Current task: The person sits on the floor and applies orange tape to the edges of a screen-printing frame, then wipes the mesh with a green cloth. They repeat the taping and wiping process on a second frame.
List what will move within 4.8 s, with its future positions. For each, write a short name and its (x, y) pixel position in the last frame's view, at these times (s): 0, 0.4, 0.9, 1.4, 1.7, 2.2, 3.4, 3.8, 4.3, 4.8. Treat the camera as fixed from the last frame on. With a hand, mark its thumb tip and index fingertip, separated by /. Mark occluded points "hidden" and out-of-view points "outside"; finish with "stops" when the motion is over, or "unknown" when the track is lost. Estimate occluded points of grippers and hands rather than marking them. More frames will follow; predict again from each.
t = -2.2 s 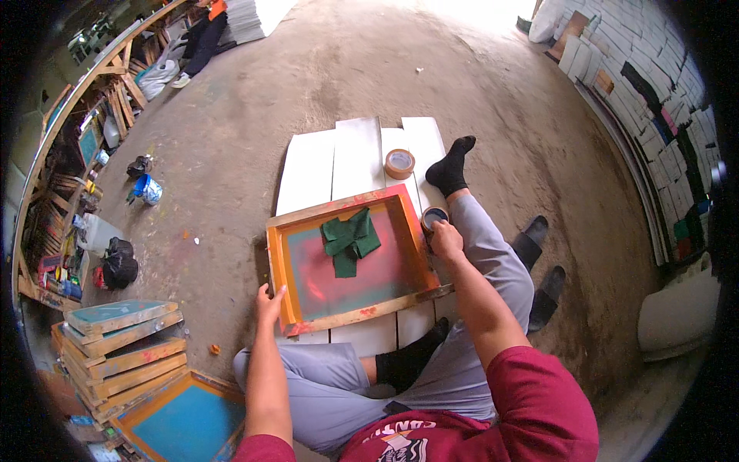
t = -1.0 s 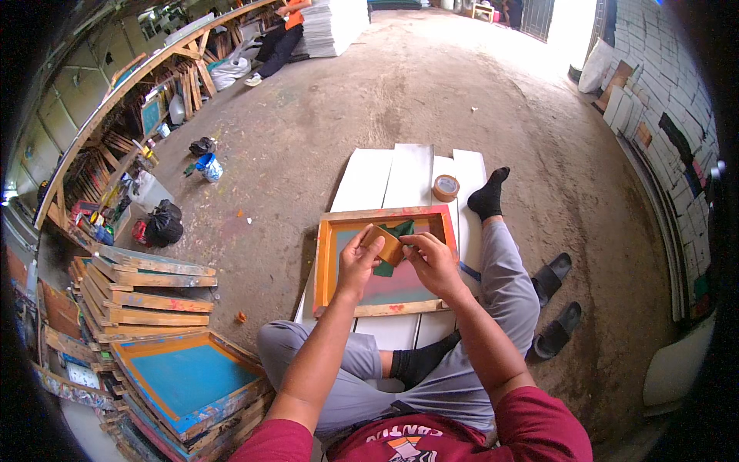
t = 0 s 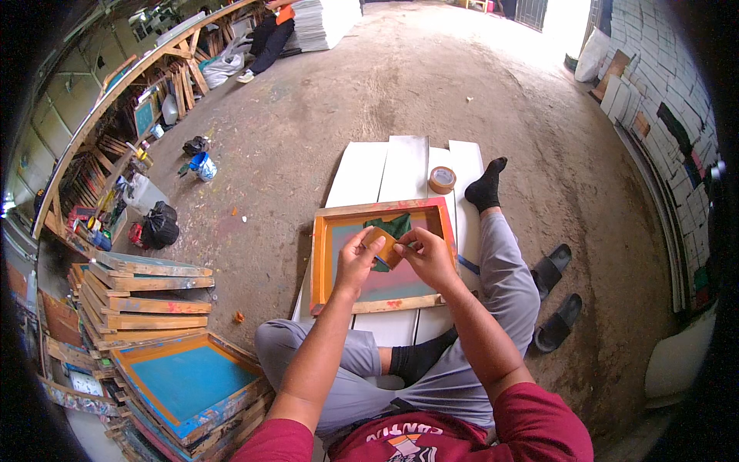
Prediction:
orange tape roll with blue core: (385, 247) (387, 255) (387, 267) (393, 265) (406, 255) (427, 265) (432, 273) (456, 261) (476, 279) (479, 265)
strip of orange tape: hidden hidden hidden hidden hidden (380, 267) (375, 263) (382, 263) (392, 288) (393, 279)
left hand: (381, 238)/(374, 228) (379, 238)/(378, 236) (379, 251)/(376, 239) (384, 250)/(382, 251) (381, 242)/(379, 247) (346, 260)/(344, 265) (330, 262)/(329, 269) (319, 258)/(320, 264) (323, 291)/(322, 295) (318, 284)/(318, 287)
right hand: (398, 248)/(402, 244) (400, 250)/(403, 246) (390, 254)/(398, 248) (385, 261)/(397, 235) (397, 269)/(414, 244) (433, 272)/(427, 254) (429, 268)/(437, 263) (451, 272)/(453, 252) (469, 291)/(473, 269) (472, 281)/(473, 256)

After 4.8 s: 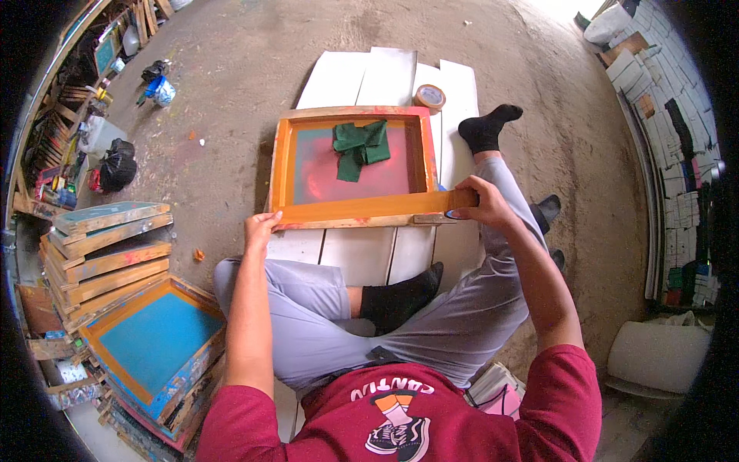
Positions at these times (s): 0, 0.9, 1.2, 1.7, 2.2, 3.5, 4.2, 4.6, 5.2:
orange tape roll with blue core: (463, 202) (463, 219) (464, 219) (465, 220) (460, 219) (473, 206) (463, 217) stops
strip of orange tape: (363, 209) (364, 221) (362, 221) (363, 221) (360, 221) stops
right hand: (454, 219)/(457, 191) (453, 229)/(458, 212) (456, 231)/(455, 222) (454, 230)/(453, 221) (454, 224)/(448, 213) (435, 209)/(442, 196) (449, 218)/(455, 214) (418, 237)/(431, 205) (450, 191)/(450, 188)

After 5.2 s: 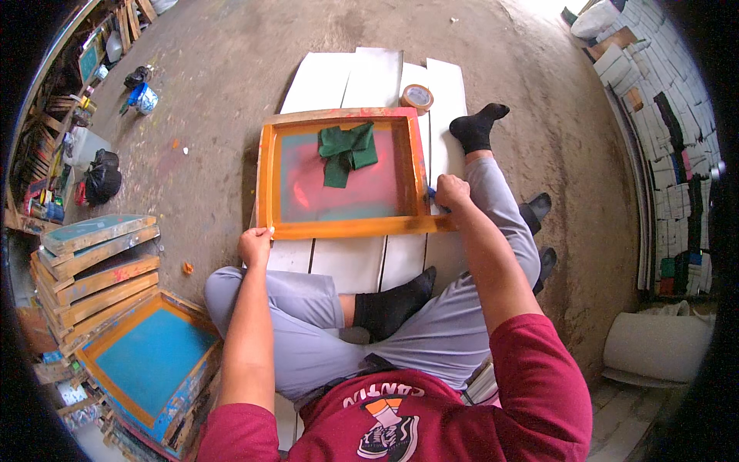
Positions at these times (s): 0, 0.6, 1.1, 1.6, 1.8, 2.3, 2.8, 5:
orange tape roll with blue core: (464, 220) (464, 220) (464, 220) (464, 220) (464, 220) (464, 220) (469, 222) (442, 144)
blue utility knife: (434, 195) (452, 197) (436, 230) (427, 228) (425, 232) (424, 245) (461, 211) (444, 172)
strip of orange tape: (349, 228) (347, 225) (353, 225) (349, 224) (349, 225) (349, 222) (354, 223) (315, 202)
left hand: (271, 228)/(266, 231) (268, 228)/(264, 231) (271, 225)/(267, 228) (270, 226)/(266, 228) (271, 226)/(267, 228) (270, 225)/(266, 229) (273, 224)/(269, 228) (219, 188)/(215, 186)
right hand: (443, 193)/(443, 189) (443, 202)/(450, 201) (433, 236)/(437, 230) (427, 240)/(429, 213) (426, 244)/(428, 221) (428, 261)/(429, 235) (456, 219)/(471, 214) (398, 221)/(401, 219)

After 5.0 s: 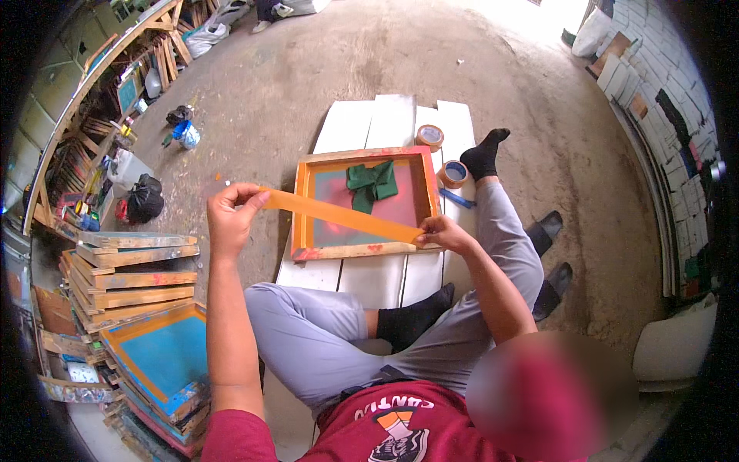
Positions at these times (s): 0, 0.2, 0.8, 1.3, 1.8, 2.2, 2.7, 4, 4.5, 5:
strip of orange tape: (343, 216) (351, 209) (363, 215) (367, 227) (367, 232) (365, 227) (366, 227) (369, 240) (368, 241) (367, 245)
left hand: (267, 194)/(263, 194) (263, 194)/(261, 193) (285, 215)/(284, 216) (296, 226)/(294, 226) (297, 234)/(294, 230) (294, 230)/(285, 221) (296, 231)/(293, 228) (306, 247)/(306, 245) (303, 247)/(304, 246) (305, 254)/(303, 250)
right hand: (416, 239)/(419, 238) (436, 220)/(438, 221) (443, 209)/(443, 210) (438, 221)/(442, 221) (439, 225)/(443, 225) (437, 222)/(444, 220) (442, 225)/(444, 222) (438, 233)/(435, 233) (436, 240)/(430, 237) (437, 243)/(431, 241)

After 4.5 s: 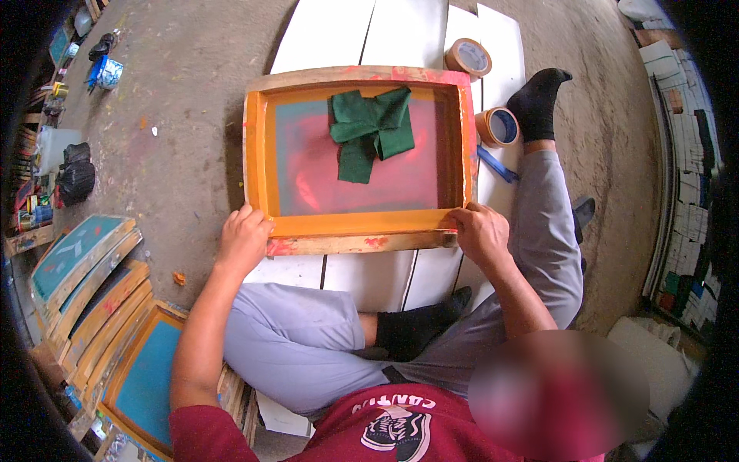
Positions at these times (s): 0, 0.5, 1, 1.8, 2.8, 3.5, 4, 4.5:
left hand: (268, 231)/(269, 227) (271, 239)/(269, 232) (270, 239)/(269, 233) (272, 233)/(267, 232) (270, 233)/(268, 232) (269, 228)/(268, 227) (312, 253)/(305, 224) (299, 254)/(294, 234)
right hand: (457, 226)/(450, 219) (458, 230)/(449, 223) (461, 232)/(455, 225) (459, 232)/(457, 229) (457, 230)/(457, 229) (455, 222)/(457, 222) (407, 245)/(411, 219) (425, 244)/(430, 222)

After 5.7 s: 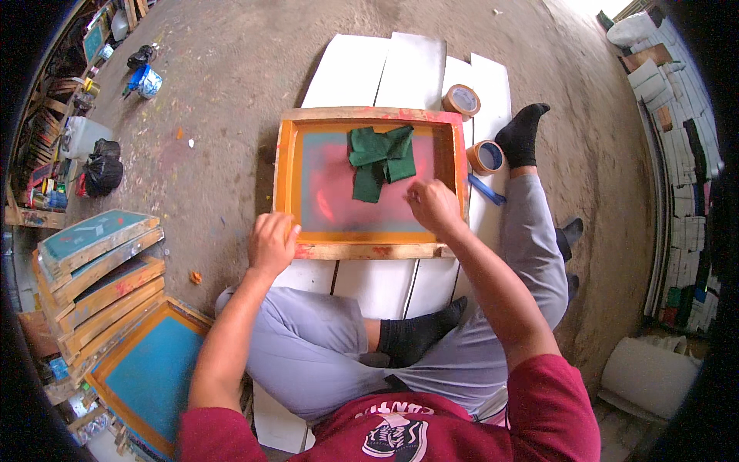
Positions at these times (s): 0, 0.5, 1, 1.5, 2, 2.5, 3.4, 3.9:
green cloth: (380, 159) (384, 164) (368, 197) (347, 197) (351, 192) (353, 191) stops
left hand: (300, 232)/(289, 215) (284, 225)/(277, 217) (287, 222)/(280, 219) stops
right hand: (412, 199)/(417, 193) (416, 145)/(418, 139) (344, 252)/(351, 242) (293, 260)/(300, 246) (305, 246)/(305, 239) (311, 238)/(305, 235) (318, 243)/(316, 240) (312, 238)/(311, 236)

